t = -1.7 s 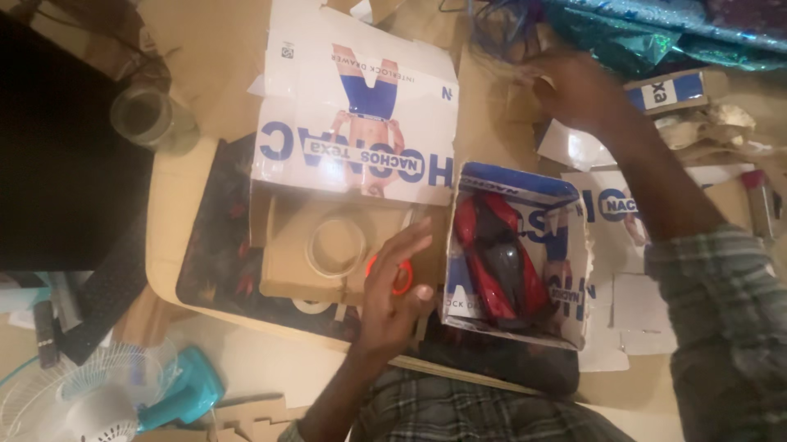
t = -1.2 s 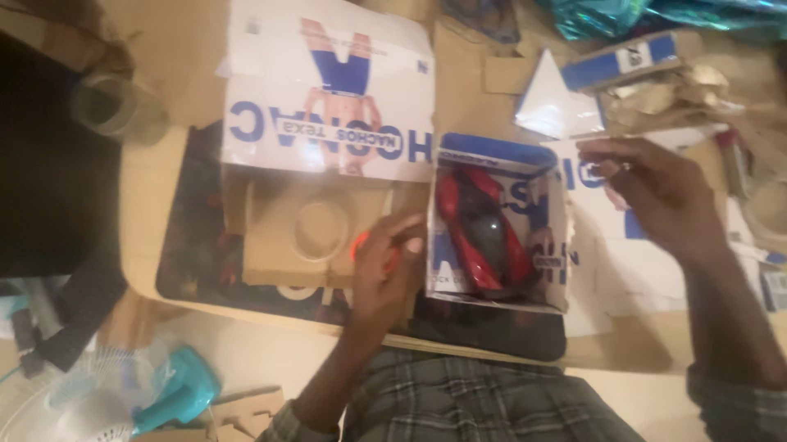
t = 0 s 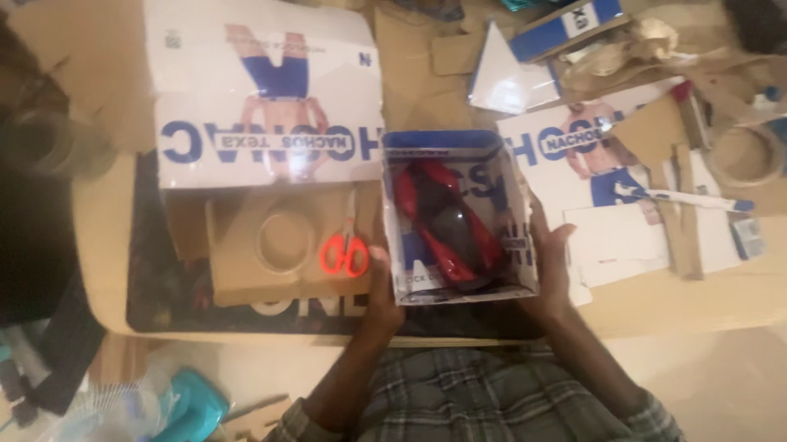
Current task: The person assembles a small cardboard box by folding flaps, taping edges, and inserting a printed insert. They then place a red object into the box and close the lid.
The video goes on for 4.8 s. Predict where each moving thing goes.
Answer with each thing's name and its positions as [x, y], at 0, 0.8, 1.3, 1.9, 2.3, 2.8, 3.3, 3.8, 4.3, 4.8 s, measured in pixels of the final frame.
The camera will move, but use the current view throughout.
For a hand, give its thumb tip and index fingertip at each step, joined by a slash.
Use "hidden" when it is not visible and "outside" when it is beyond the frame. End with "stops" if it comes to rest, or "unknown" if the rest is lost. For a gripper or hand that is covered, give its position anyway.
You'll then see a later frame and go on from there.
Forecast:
printed cardboard sheet with plain brown back: [609, 184] [607, 177] [601, 160] [744, 132] [765, 82] [376, 189] [374, 243] [400, 180] [402, 183] [411, 179]
left hand: [377, 261]/[405, 248] [335, 242]/[335, 218] [329, 215]/[329, 192] [330, 221]/[322, 194] [348, 189]/[356, 155] [218, 87]/[312, 75] [269, 158]/[326, 140] [282, 172]/[302, 152] [325, 176]/[323, 137] [323, 175]/[318, 141]
right hand: [576, 225]/[520, 185] [530, 230]/[531, 154] [566, 195]/[573, 134] [686, 152]/[672, 129] [691, 92]/[680, 81] [548, 138]/[544, 147] [490, 181]/[476, 151] [512, 148]/[516, 119] [513, 176]/[523, 138] [538, 170]/[535, 157]

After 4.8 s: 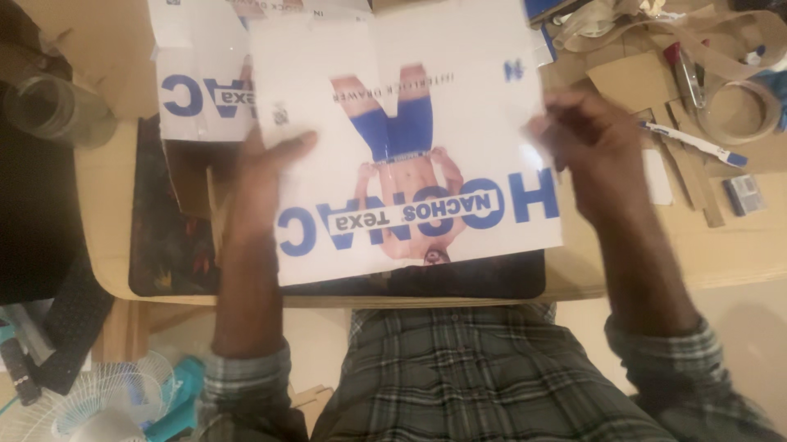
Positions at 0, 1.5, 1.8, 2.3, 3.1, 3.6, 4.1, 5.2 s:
printed cardboard sheet with plain brown back: [406, 141] [400, 149] [411, 137] [410, 321] [595, 161] [559, 188] [644, 189] [520, 113]
left hand: [312, 137]/[308, 103] [326, 205]/[304, 152] [297, 182]/[222, 101] [310, 337]/[320, 324] [355, 184]/[355, 151] [377, 149]/[374, 109] [406, 164]/[380, 118] [408, 180]/[387, 130]
right hand: [537, 127]/[535, 114] [507, 137]/[519, 88] [533, 119]/[562, 31] [537, 349]/[548, 311] [664, 155]/[680, 129] [628, 171]/[617, 139] [664, 108]/[659, 66] [538, 30]/outside

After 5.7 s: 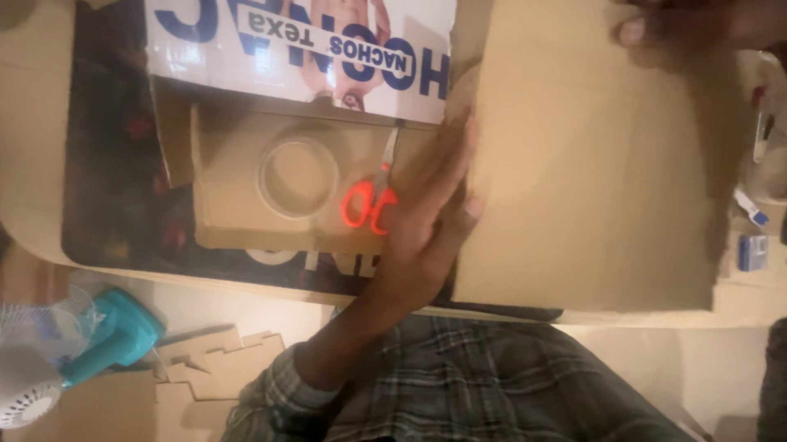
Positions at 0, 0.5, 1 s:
printed cardboard sheet with plain brown back: [603, 147] [584, 156] [580, 178]
left hand: [478, 204]/[461, 135] [484, 198]/[462, 122] [477, 200]/[460, 117]

